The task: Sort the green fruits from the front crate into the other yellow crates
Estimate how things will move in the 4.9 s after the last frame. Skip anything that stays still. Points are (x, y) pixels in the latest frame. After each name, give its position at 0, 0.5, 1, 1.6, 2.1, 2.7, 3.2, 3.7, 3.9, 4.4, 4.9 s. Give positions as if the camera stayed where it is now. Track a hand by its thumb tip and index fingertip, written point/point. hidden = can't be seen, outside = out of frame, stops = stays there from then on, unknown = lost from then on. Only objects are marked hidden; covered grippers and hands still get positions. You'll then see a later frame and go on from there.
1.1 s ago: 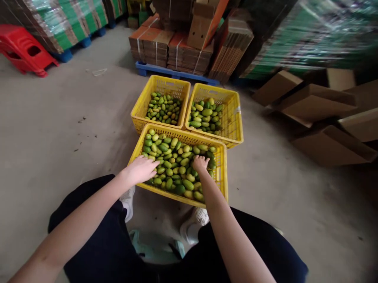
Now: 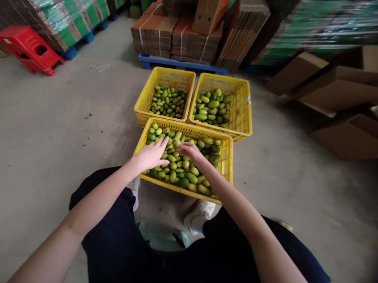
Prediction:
yellow-green mango: (177, 145) (165, 152) (163, 145) (183, 138) (175, 131) (180, 138) (180, 137) (180, 136) (181, 132) (186, 132) (184, 130)
green oval mango: hidden hidden (209, 161) (199, 152) (205, 144) (196, 138) (193, 144) (195, 138) (198, 138) (201, 139) (199, 136)
left hand: (167, 160)/(168, 138) (166, 157)/(168, 144) (164, 154)/(168, 138) (187, 150)/(188, 124) (183, 137)/(177, 123) (184, 145)/(180, 130) (177, 128)/(181, 138) (182, 148)/(178, 129) (179, 144)/(179, 124) (181, 135)/(184, 128) (177, 134)/(181, 127)
right hand: (176, 146)/(178, 148) (186, 152)/(186, 153) (207, 159)/(208, 155) (201, 155)/(201, 142) (196, 148)/(217, 132) (191, 146)/(198, 132) (199, 139)/(196, 136) (191, 148)/(201, 134) (201, 141)/(201, 131) (198, 141)/(198, 130) (202, 139)/(203, 135)

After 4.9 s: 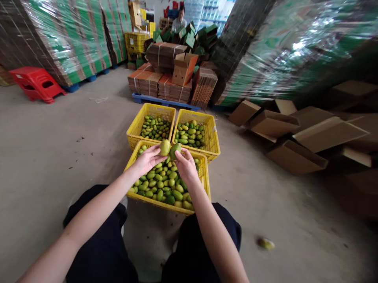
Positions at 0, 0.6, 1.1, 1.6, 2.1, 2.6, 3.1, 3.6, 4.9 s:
yellow-green mango: (165, 147) (160, 150) (157, 155) (153, 152) (155, 155) (157, 160) (168, 161) (180, 154) (176, 154)
green oval mango: (175, 151) (176, 154) (176, 161) (178, 162) (180, 161) (171, 157) (159, 156) (163, 152) (163, 152)
left hand: (161, 150)/(163, 145) (162, 145)/(163, 147) (162, 146)/(163, 148) (152, 140)/(160, 143) (156, 143)/(160, 149) (158, 151)/(161, 151) (162, 156)/(167, 152) (169, 157)/(168, 150) (166, 152)/(165, 145)
right hand: (176, 152)/(179, 151) (174, 153)/(176, 150) (175, 152)/(176, 155) (178, 148)/(177, 156) (181, 148)/(178, 156) (168, 153)/(169, 148) (160, 161)/(163, 153) (180, 152)/(181, 146) (173, 155)/(177, 144)

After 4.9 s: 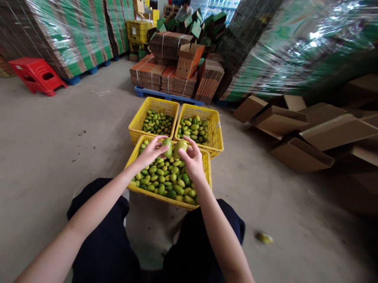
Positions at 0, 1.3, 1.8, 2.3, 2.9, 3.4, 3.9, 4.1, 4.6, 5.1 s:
yellow-green mango: (180, 149) (187, 152) (188, 150) (189, 151) (200, 169) (175, 187) hidden hidden hidden hidden
left hand: (170, 147)/(169, 139) (160, 136)/(167, 133) (162, 131)/(167, 125) (163, 133)/(167, 131) (175, 191)/(181, 186) (153, 172)/(152, 167) (150, 170)/(145, 165) (148, 169)/(144, 165) (150, 167)/(147, 163) (165, 168)/(170, 159)
right hand: (177, 150)/(181, 139) (190, 142)/(188, 140) (196, 142)/(194, 137) (194, 141)/(194, 141) (200, 162)/(200, 158) (174, 170)/(172, 170) (206, 150)/(204, 150) (181, 177)/(181, 173) (169, 182)/(167, 176) (169, 159)/(164, 160)

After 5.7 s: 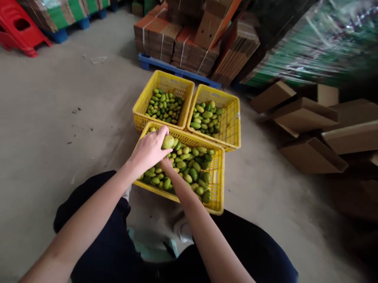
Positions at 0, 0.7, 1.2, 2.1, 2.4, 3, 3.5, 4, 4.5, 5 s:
round light green mango: (168, 142) (161, 138) (203, 155) (201, 156) (199, 157) (201, 158) (201, 154) (200, 153) (204, 152) (192, 152)
tapered green mango: hidden (172, 159) (222, 166) (218, 159) (215, 158) (216, 159) (215, 155) (213, 158) (219, 154) (208, 162)
left hand: (169, 149)/(168, 136) (163, 138)/(159, 133) (210, 164)/(206, 146) (204, 165)/(204, 152) (204, 167)/(206, 150) (211, 171)/(205, 149) (209, 163)/(199, 145) (201, 150)/(195, 145) (205, 160)/(207, 143) (194, 144)/(194, 148)
right hand: (156, 162)/(158, 158) (170, 161)/(174, 158) (218, 173)/(219, 159) (212, 164)/(219, 150) (210, 162)/(216, 148) (210, 163)/(215, 150) (208, 160)/(213, 149) (220, 153)/(214, 155) (213, 161)/(220, 147) (215, 152)/(206, 157)

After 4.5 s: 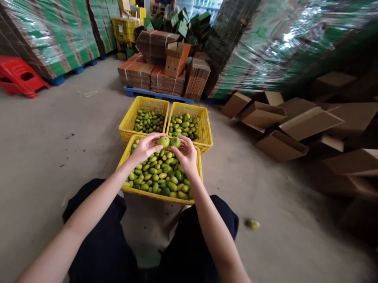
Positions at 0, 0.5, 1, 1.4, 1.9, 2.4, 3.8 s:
round light green mango: (164, 142) (162, 147) (163, 143) (158, 142) (156, 147) (159, 151) (175, 136)
tapered green mango: (175, 142) (172, 151) (174, 143) (177, 146) (175, 148) (180, 159) (193, 136)
left hand: (164, 147)/(165, 136) (161, 140)/(163, 145) (165, 148)/(161, 136) (156, 136)/(162, 135) (153, 136)/(159, 139) (158, 138)/(163, 144) (182, 140)/(173, 128)
right hand: (171, 147)/(176, 138) (173, 142)/(171, 149) (171, 147)/(176, 137) (182, 140)/(176, 141) (180, 137)/(173, 142) (180, 145)/(178, 150) (186, 139)/(201, 124)

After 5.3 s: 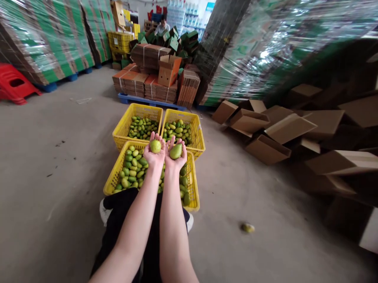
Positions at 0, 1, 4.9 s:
round light green mango: (155, 146) (146, 159) hidden
tapered green mango: (175, 152) (170, 157) hidden
left hand: (151, 142)/(152, 131) (146, 156)/(150, 154) (128, 190)/(128, 195)
right hand: (182, 144)/(184, 143) (172, 150)/(172, 148) (168, 179)/(169, 176)

